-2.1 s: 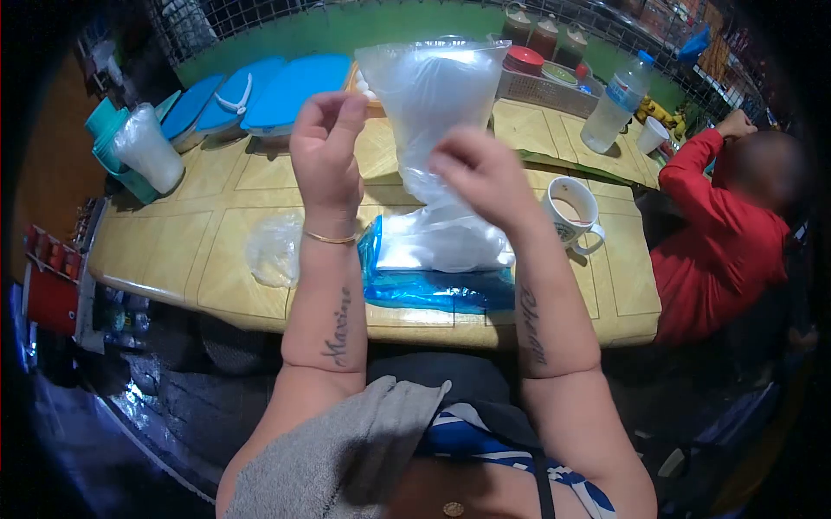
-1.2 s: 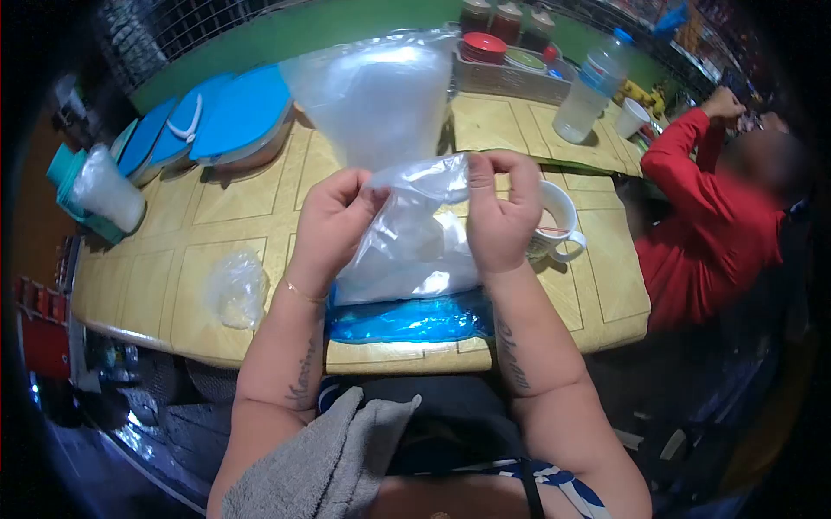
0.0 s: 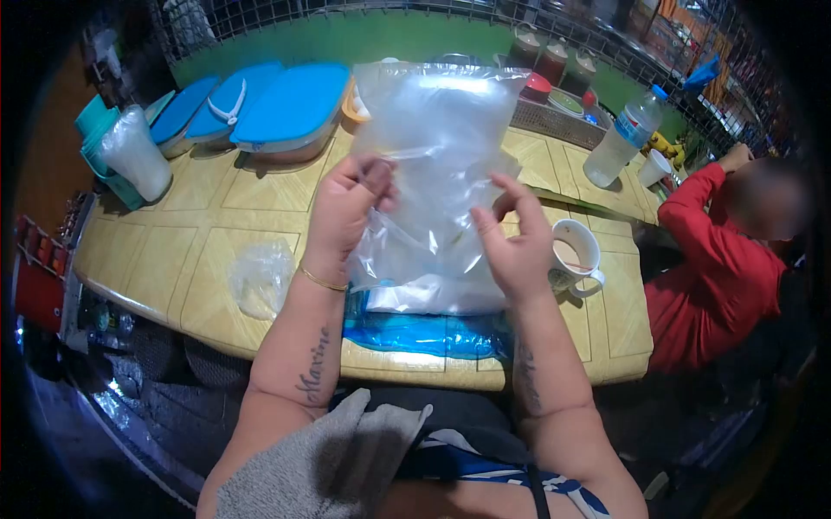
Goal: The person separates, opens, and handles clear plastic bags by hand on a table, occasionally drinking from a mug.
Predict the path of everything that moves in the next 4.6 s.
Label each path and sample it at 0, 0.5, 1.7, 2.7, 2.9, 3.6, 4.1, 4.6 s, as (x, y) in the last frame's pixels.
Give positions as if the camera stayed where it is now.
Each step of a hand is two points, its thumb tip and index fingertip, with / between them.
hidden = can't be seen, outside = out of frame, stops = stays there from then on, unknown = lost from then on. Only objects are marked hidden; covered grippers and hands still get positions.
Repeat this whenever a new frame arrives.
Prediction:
clear plastic bag: (426, 214) (372, 205) (459, 216) (468, 202) (423, 230) (463, 234) (469, 226) (486, 216)
clear plastic bag: hidden (442, 297) (438, 327) stops
left hand: (386, 166)/(391, 165) (372, 164)/(381, 166) (387, 196)/(399, 179) (422, 206)/(418, 194) (444, 235)/(442, 224) (450, 225)/(433, 245) (446, 224)/(438, 242) (439, 205)/(445, 218)
right hand: (478, 214)/(488, 191) (433, 261)/(438, 231) (557, 197)/(562, 182) (446, 263)/(472, 256) (418, 271)/(457, 244) (494, 213)/(504, 208) (433, 271)/(424, 247) (447, 258)/(464, 223)

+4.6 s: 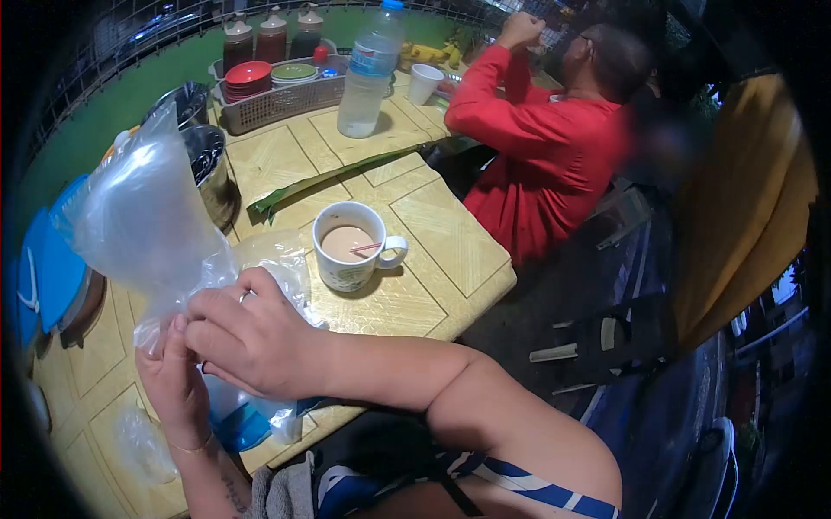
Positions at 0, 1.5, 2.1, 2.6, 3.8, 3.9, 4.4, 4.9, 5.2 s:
clear plastic bag: (221, 292) (189, 329) (185, 342) (203, 408) (185, 430) (175, 408) (81, 243) (122, 158) (135, 192)
left hand: (177, 314)/(191, 322) (175, 327)/(191, 350) (144, 349)/(163, 358) (176, 471)/(109, 354) (171, 418)/(174, 364) (151, 402)/(155, 348) (55, 304)/(42, 236) (63, 206)/(76, 184) (105, 236)/(108, 208)
right hand: (214, 365)/(194, 334) (208, 396)/(179, 360) (229, 338)/(213, 307) (255, 409)/(260, 374) (248, 344)/(242, 341) (248, 344)/(243, 343) (207, 105)/(186, 62) (176, 205)/(204, 124) (181, 259)/(202, 167)

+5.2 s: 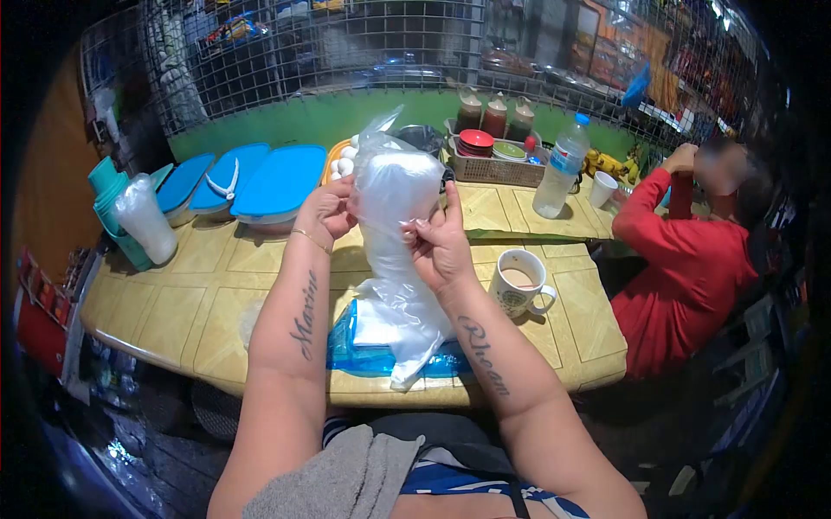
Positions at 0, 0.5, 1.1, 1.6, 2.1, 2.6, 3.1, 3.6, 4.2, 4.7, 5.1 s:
clear plastic bag: (393, 175) (390, 175) (392, 205) (397, 197) stops
left hand: (360, 186)/(367, 172) (363, 200)/(369, 191) (376, 226)/(385, 220) (377, 225)/(373, 200) (407, 247)/(395, 220) (407, 246)/(394, 222) (405, 247)/(393, 225) (286, 238)/(295, 178) (248, 388)/(270, 320) (274, 397)/(298, 340) (265, 395)/(288, 344)
right hand: (417, 225)/(447, 184) (443, 228)/(445, 212) (426, 254)/(425, 238) (399, 246)/(431, 201) (395, 264)/(419, 209) (392, 266)/(422, 218) stops

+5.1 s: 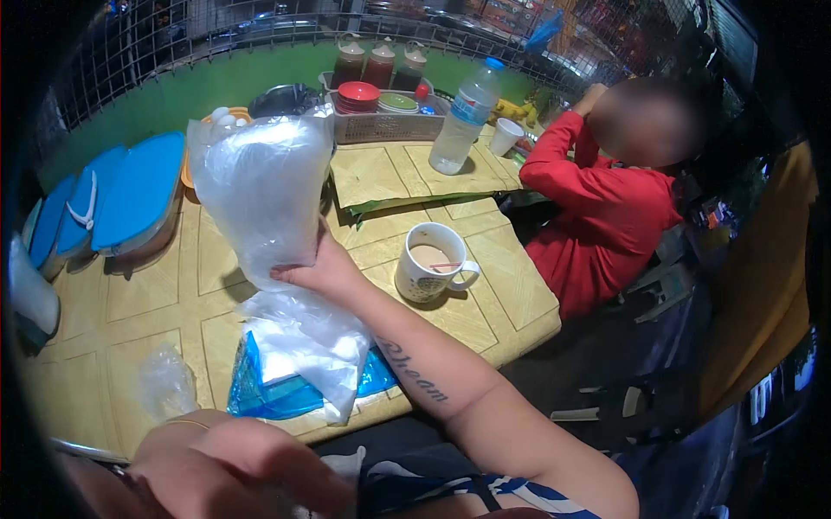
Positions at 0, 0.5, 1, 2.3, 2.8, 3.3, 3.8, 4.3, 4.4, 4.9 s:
left hand: outside outside outside outside (130, 510)/(123, 495) unknown
right hand: (274, 278)/(304, 207) (273, 278)/(304, 207) (274, 277)/(304, 210) (278, 280)/(307, 211) (274, 278)/(305, 208) (275, 281)/(304, 209) (273, 282)/(305, 207) (287, 252)/(333, 193) (290, 249)/(332, 197) (316, 230)/(341, 201)

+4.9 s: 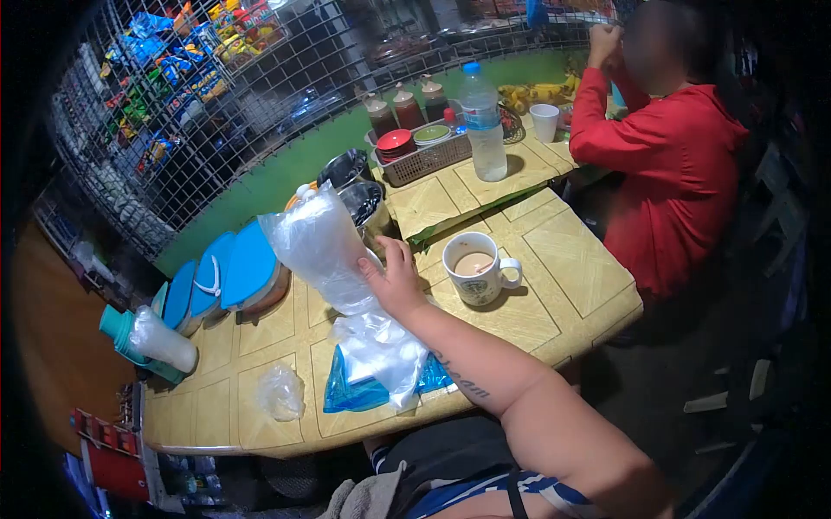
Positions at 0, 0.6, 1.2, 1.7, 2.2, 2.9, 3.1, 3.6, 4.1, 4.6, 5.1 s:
clear plastic bag: (387, 350) (387, 350) (387, 350) (387, 350) (387, 350) (387, 350) (387, 350) (394, 350) (345, 315) (351, 316) (359, 311)
right hand: (362, 263)/(381, 237) (367, 259)/(386, 235) (368, 262)/(385, 238) (368, 263)/(385, 239) (368, 264)/(383, 241) (372, 259)/(389, 239) (371, 254)/(386, 237) (375, 244)/(381, 232) (367, 312)/(366, 302) (344, 289)/(354, 298) (352, 293)/(353, 275)

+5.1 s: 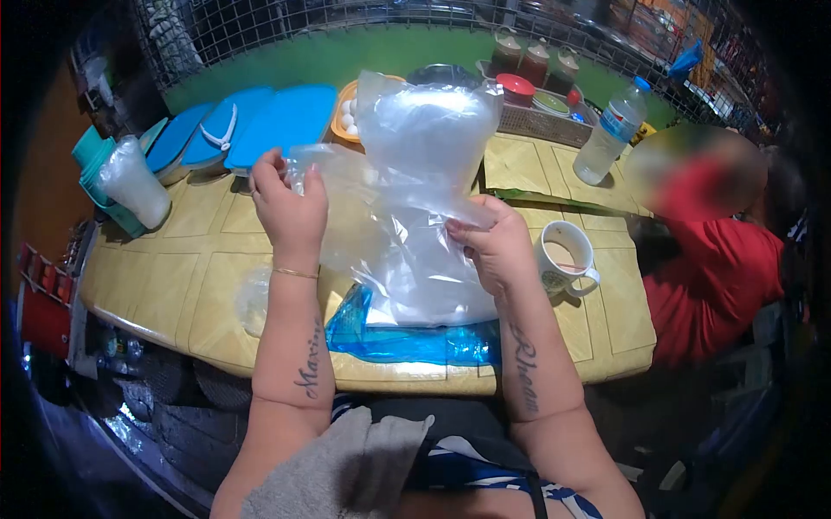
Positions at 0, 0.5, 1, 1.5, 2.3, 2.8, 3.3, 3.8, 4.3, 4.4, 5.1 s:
clear plastic bag: (422, 247) (439, 228) (415, 219) (449, 235) (449, 259) (446, 252) (436, 279) (418, 90) (428, 147) (428, 157) (428, 163)
clear plastic bag: (335, 201) (316, 208) (296, 216) hidden hidden (385, 304) (337, 318) (332, 208) (357, 246) (364, 241) (364, 247)
left hand: (308, 157)/(292, 164) (432, 242)/(416, 234) (255, 189)/(255, 175) (423, 242)/(413, 238) (431, 265)/(420, 257) (402, 237)/(406, 220) (320, 312)/(360, 269) (337, 82)/(378, 80) (365, 165)/(372, 148) (370, 173)/(377, 160) (372, 180)/(369, 174)
right hand: (446, 227)/(452, 206) (443, 224)/(454, 191) (469, 213)/(478, 181) (461, 229)/(464, 189) (449, 264)/(449, 228) (470, 251)/(486, 244) (531, 225)/(516, 191) (533, 113)/(547, 74) (492, 191)/(487, 166) (480, 193)/(479, 174) (470, 205)/(473, 190)

